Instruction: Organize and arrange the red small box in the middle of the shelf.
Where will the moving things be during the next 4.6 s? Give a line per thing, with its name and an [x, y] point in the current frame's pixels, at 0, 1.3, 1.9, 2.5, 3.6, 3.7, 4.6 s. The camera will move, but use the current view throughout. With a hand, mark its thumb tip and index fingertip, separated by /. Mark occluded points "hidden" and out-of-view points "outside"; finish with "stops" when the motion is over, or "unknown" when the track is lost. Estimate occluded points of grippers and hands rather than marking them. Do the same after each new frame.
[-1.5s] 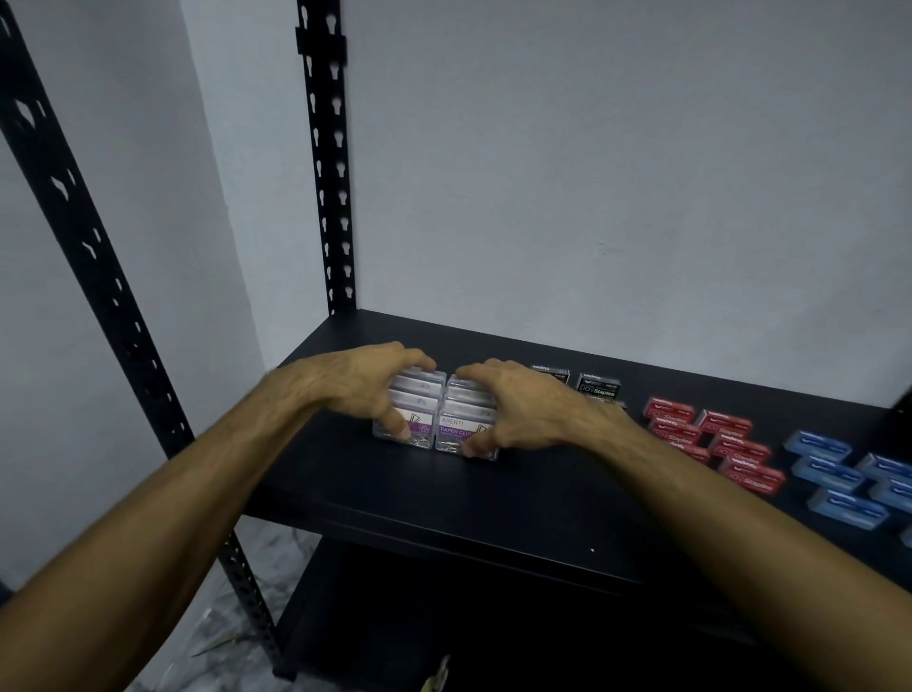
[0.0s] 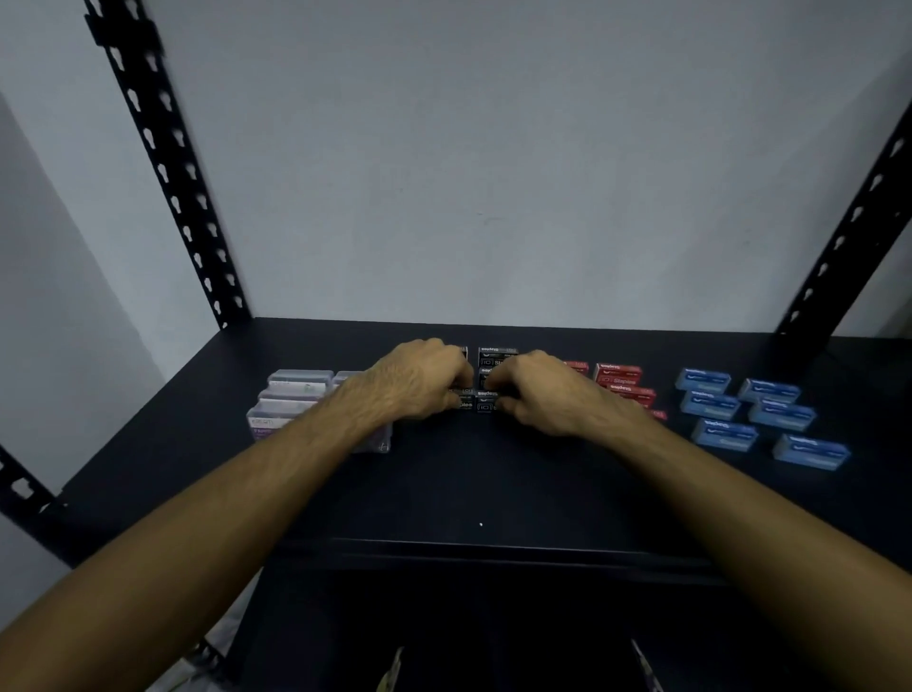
black staples box: [457, 401] [449, 438] [449, 438] [449, 438] [457, 437] [457, 438] [449, 439]
black staples box: [490, 401] [499, 438] [499, 438] [499, 438] [490, 438] [490, 439] [499, 440]
black staples box: hidden [445, 380] [458, 381] [455, 411] [456, 422] stops
black staples box: hidden [496, 379] [484, 381] [493, 410] [491, 421] [491, 422] [500, 424]
left hand: [463, 397]/[468, 387] [455, 351]/[452, 337] [458, 378]/[460, 372] [461, 393]/[471, 395] [457, 444]/[464, 414] [457, 445]/[463, 416] [453, 349]/[445, 328]
right hand: [501, 399]/[502, 402] [507, 374]/[502, 362] [497, 374]/[496, 380] [501, 392]/[490, 402] [493, 446]/[492, 425] [493, 446]/[490, 425] [500, 354]/[491, 327]

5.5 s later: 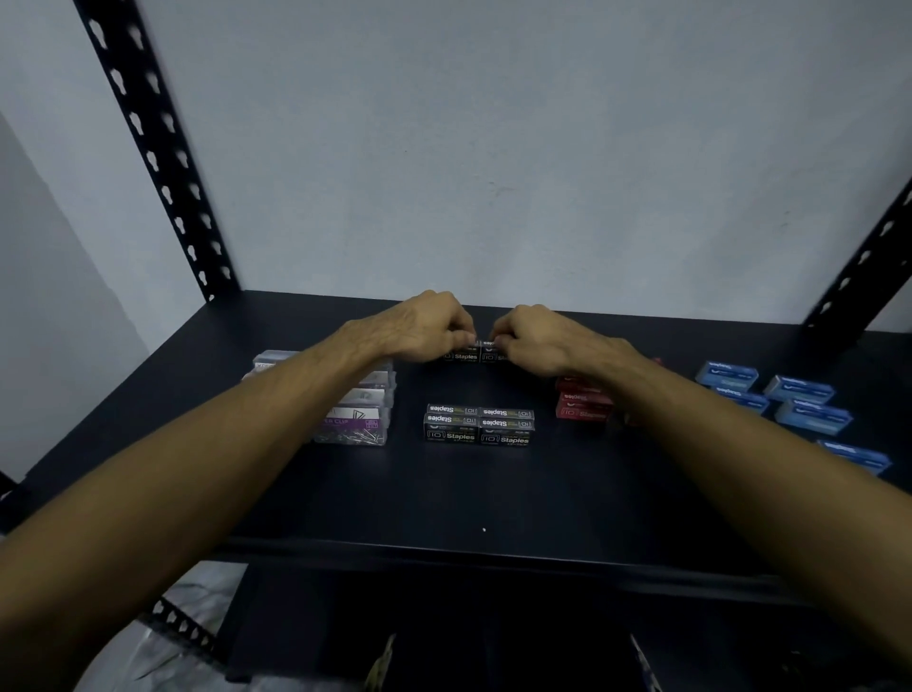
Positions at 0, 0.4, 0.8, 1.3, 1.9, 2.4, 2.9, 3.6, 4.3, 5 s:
black staples box: [462, 352] [453, 398] [456, 410] [463, 407] hidden hidden hidden [441, 403] hidden hidden
black staples box: [492, 352] [495, 396] [497, 407] [501, 404] [510, 406] stops
red staples box: [581, 410] [581, 410] [581, 410] [581, 410] [581, 410] [581, 410] [598, 409] [601, 431] [590, 431] [590, 431]
red staples box: hidden hidden hidden hidden hidden [649, 417] [629, 413] [629, 433] [645, 436] [645, 436]
red staples box: [666, 397] [666, 397] [666, 397] [666, 397] [666, 397] [666, 397] [666, 397] [666, 397] [652, 394] [635, 394]
left hand: [471, 335]/[471, 349] [468, 373]/[459, 391] [472, 387]/[461, 406] [477, 449]/[472, 405] [496, 415]/[481, 347] [601, 395]/[594, 374] [603, 410]/[598, 405] [611, 434]/[607, 422] [599, 370]/[590, 362] [601, 373]/[599, 379]
right hand: [505, 337]/[496, 355] [503, 377]/[489, 396] [505, 390]/[493, 413] [492, 452]/[493, 417] [512, 437]/[504, 353] [659, 411]/[655, 398] [646, 410]/[636, 409] [644, 432]/[631, 423] [658, 382]/[645, 379] [633, 374]/[612, 382]

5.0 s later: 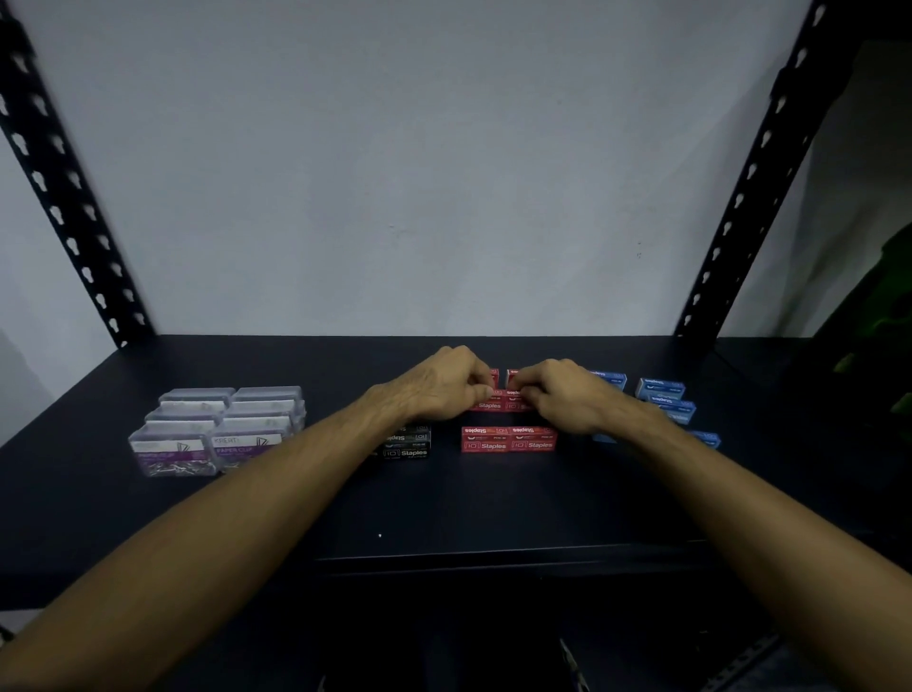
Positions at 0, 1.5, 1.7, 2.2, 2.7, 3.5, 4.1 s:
red staples box: [489, 402] [493, 427] [486, 425] stops
red staples box: [520, 402] [526, 427] stops
red staples box: [490, 377] [490, 377] [490, 377] [486, 379] [490, 382] [488, 408] [488, 416]
red staples box: [514, 377] [514, 377] [514, 377] [518, 380] [514, 382] [522, 408] [522, 417]
left hand: [492, 386]/[493, 393] [497, 448]/[502, 422] [509, 433]/[497, 405] [487, 379]/[487, 370] [490, 377]/[492, 374] [493, 393]/[495, 407] [501, 403]/[500, 417]
right hand: [518, 385]/[504, 394] [519, 448]/[509, 426] [511, 444]/[513, 423] [527, 378]/[519, 368] [522, 376]/[510, 374] [524, 393]/[512, 406] [520, 412]/[509, 418]

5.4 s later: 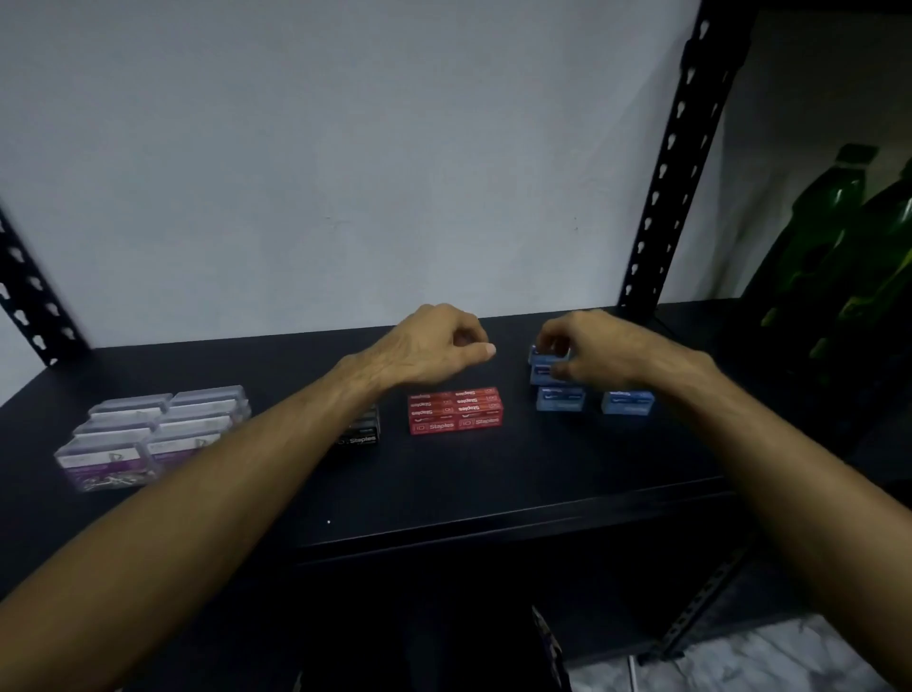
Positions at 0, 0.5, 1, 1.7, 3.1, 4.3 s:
blue staples box: [627, 402] [628, 402] [609, 401] [598, 401] [598, 403] [592, 405]
blue staples box: [549, 377] [549, 377] [549, 377] [549, 377] [551, 380] [559, 392]
blue staples box: [611, 371] [611, 371] hidden hidden [591, 378] [596, 390]
left hand: [494, 345]/[487, 345] [575, 395]/[573, 389] [576, 397]/[573, 395] [578, 401]/[567, 390] [558, 364]/[559, 371] [568, 412]/[562, 396]
right hand: [549, 371]/[537, 352] [628, 403]/[617, 396] [606, 397]/[596, 397] [596, 399]/[584, 385] [598, 362]/[579, 374] [591, 409]/[579, 393]

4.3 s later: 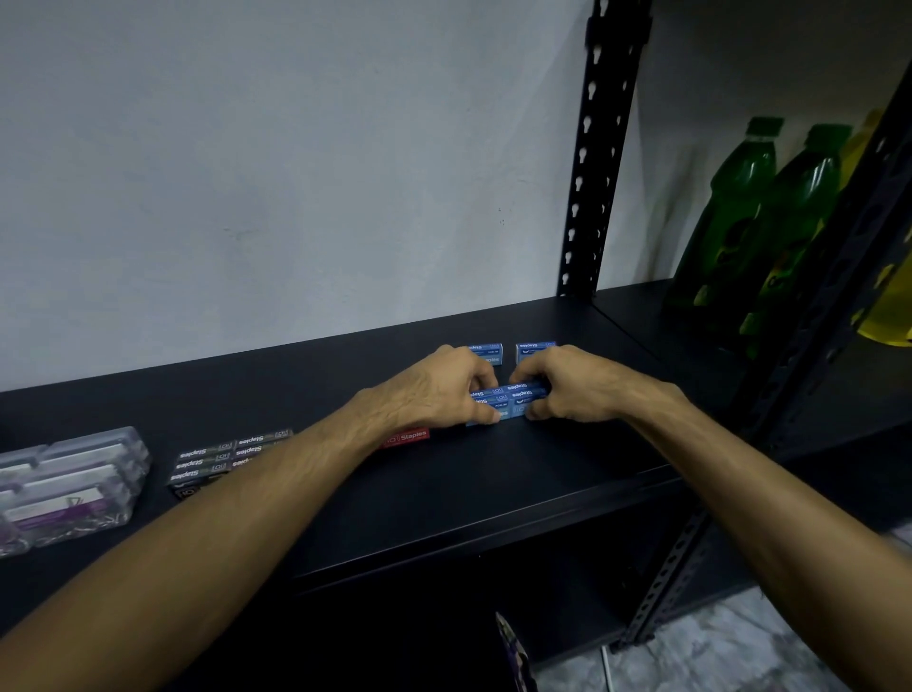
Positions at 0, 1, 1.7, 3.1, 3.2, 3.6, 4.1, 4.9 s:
blue staples box: [486, 352] [486, 352] [487, 354] [478, 380] [479, 382] stops
blue staples box: [534, 350] [534, 350] [528, 352] [511, 370] [512, 374] [511, 380] stops
left hand: [499, 416]/[494, 399] [498, 412]/[493, 396] [488, 352]/[486, 337] [486, 364]/[483, 377] [488, 367]/[485, 382] [488, 373]/[485, 388] [501, 377]/[492, 382] [497, 416]/[491, 390]
right hand: [523, 410]/[510, 395] [520, 409]/[507, 393] [534, 348]/[526, 331] [521, 358]/[500, 371] [523, 360]/[502, 375] [522, 366]/[503, 381] [519, 382]/[500, 383] [528, 411]/[500, 379]

